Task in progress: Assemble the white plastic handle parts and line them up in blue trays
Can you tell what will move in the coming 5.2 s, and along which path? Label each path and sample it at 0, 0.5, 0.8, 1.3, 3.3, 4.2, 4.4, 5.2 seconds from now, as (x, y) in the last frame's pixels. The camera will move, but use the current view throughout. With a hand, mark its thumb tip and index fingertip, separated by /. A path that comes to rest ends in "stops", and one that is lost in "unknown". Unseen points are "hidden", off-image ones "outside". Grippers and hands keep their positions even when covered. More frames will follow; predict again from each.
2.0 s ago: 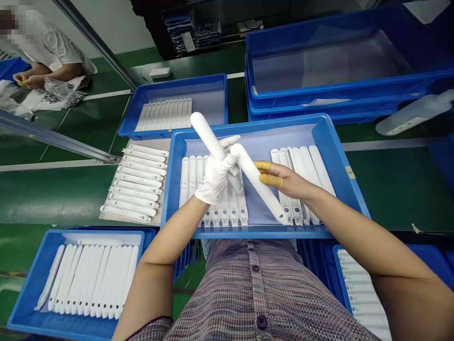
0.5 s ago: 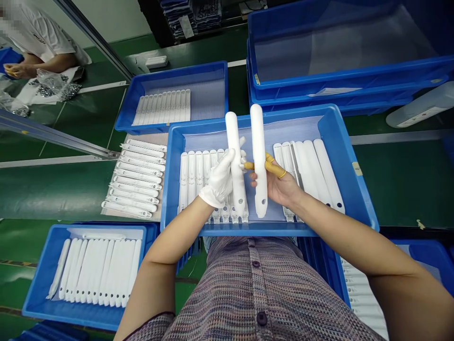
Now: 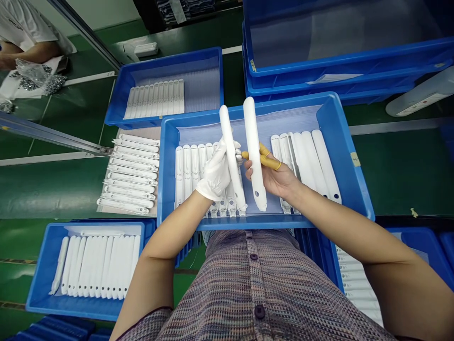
white plastic handle: (233, 159) (230, 158) (235, 162) (246, 178) hidden hidden hidden hidden
white plastic handle: (255, 153) (250, 151) (253, 152) (256, 177) (263, 186) stops
white plastic handle: (280, 170) (280, 170) (280, 170) (280, 170) (243, 146) (235, 147) (236, 149) (232, 153)
white plastic handle: (289, 170) (289, 170) (289, 170) (289, 170) (255, 145) (259, 144) (261, 146) (257, 148)
left hand: (226, 135)/(235, 143) (237, 150)/(241, 162) (235, 144)/(247, 151) (251, 160)/(249, 146) (243, 142)/(247, 137) (229, 142)/(247, 138) (230, 141)/(246, 138) (242, 160)/(255, 141)
right hand: (254, 157)/(251, 144) (248, 173)/(243, 153) (253, 169)/(246, 147) (254, 180)/(250, 163) (242, 167)/(245, 173) (261, 160)/(255, 145) (264, 153)/(258, 144) (253, 168)/(250, 156)

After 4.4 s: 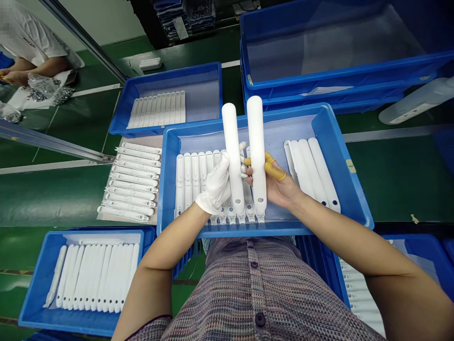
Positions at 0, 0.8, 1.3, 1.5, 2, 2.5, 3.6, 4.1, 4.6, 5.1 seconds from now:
white plastic handle: (234, 158) (230, 162) (261, 181) (266, 185) stops
white plastic handle: (258, 154) (255, 156) (274, 176) (273, 183) stops
white plastic handle: (293, 172) (293, 172) (293, 172) (293, 172) (294, 177) (261, 172) (231, 169) (228, 170) (224, 170) (243, 182)
white plastic handle: (304, 175) (304, 175) (304, 175) (304, 175) (304, 175) (299, 182) (252, 164) (248, 167) (250, 159) (285, 182)
left hand: (229, 150)/(244, 147) (240, 168)/(252, 150) (273, 174)/(257, 153) (275, 177)/(253, 159) (288, 170)/(284, 158) (250, 147)/(260, 165) (229, 152)/(235, 152) (233, 156)/(237, 154) (232, 163)/(246, 149) (242, 162)/(236, 166)
right hand: (261, 162)/(256, 153) (251, 176)/(248, 164) (273, 179)/(269, 162) (273, 184)/(267, 170) (288, 151)/(285, 144) (283, 168)/(286, 150) (257, 155)/(244, 154) (247, 176)/(243, 152) (253, 174)/(244, 152) (287, 180)/(281, 165)

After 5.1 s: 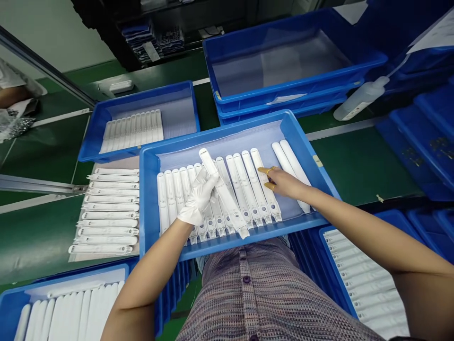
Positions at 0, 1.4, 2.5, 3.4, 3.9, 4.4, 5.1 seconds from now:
white plastic handle: (223, 192) (277, 187) (273, 181) stops
white plastic handle: (291, 176) (291, 176) (266, 165) (189, 164) (212, 175) (213, 175) (205, 172)
white plastic handle: (299, 172) (299, 172) (278, 158) (229, 160) (232, 165) (233, 168) (227, 168)
left hand: (220, 173)/(216, 177) (270, 190)/(270, 171) (280, 151)/(281, 144) (185, 153)/(207, 152) (210, 165)/(222, 156) (206, 164)/(221, 157) (213, 168)/(222, 156)
right hand: (268, 182)/(261, 169) (278, 175)/(276, 173) (271, 151)/(266, 143) (233, 171)/(228, 161) (234, 172)/(230, 161) (233, 167)/(231, 158) (231, 185)/(226, 164)

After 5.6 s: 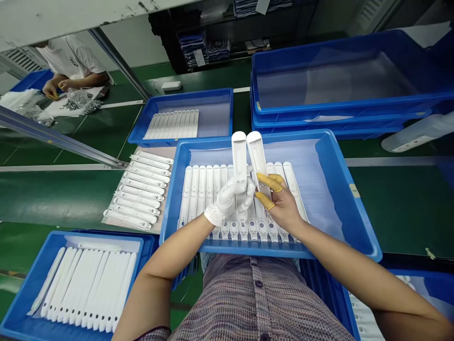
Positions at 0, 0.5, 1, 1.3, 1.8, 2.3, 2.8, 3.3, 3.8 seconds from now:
white plastic handle: (240, 175) (236, 185) (261, 181) (265, 191) (312, 181) (316, 201) stops
white plastic handle: (260, 175) (310, 195) (309, 202) stops
blue plastic tray: (264, 196) (264, 196) (264, 196) (264, 196) (264, 196) (264, 196) (267, 191) (272, 190) (275, 190)
left hand: (248, 185)/(250, 195) (243, 171)/(246, 174) (280, 185)/(267, 175) (265, 159)/(256, 177) (248, 165)/(244, 146) (254, 211)/(259, 190) (193, 167)/(200, 157) unknown
right hand: (258, 193)/(254, 177) (312, 195)/(303, 183) (268, 200)/(254, 190) (269, 201)/(266, 209) (311, 188)/(312, 171) (322, 205)/(319, 193) (339, 194)/(339, 183) stops

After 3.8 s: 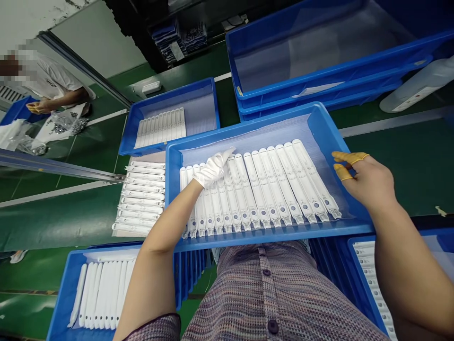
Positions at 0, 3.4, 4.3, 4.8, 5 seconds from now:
blue plastic tray: (264, 178) outside outside outside outside
right hand: (337, 166)/(335, 155) outside outside outside (392, 228)/(397, 216)

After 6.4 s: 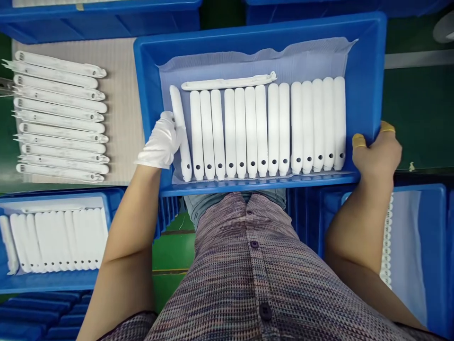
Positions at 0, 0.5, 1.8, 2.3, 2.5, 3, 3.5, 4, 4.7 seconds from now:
blue plastic tray: (259, 106) (268, 116) stops
white plastic handle: (181, 133) (189, 134) (139, 114) (174, 131) (174, 145) (147, 36) (199, 95) (204, 93) (192, 88)
white plastic handle: (197, 134) (197, 134) (148, 102) (180, 119) (178, 137) (165, 33) (230, 93) (236, 107) (222, 89)
left hand: (182, 129)/(177, 120) (190, 137)/(176, 113) (165, 109)/(160, 97) unknown
right hand: (357, 140)/(379, 125) (335, 91)/(337, 78) (179, 153)/(176, 125) (219, 193)/(214, 174) (228, 194)/(222, 179) (214, 147)/(212, 125) (235, 109)/(229, 88) (232, 108)/(230, 94) (222, 126)/(223, 95)

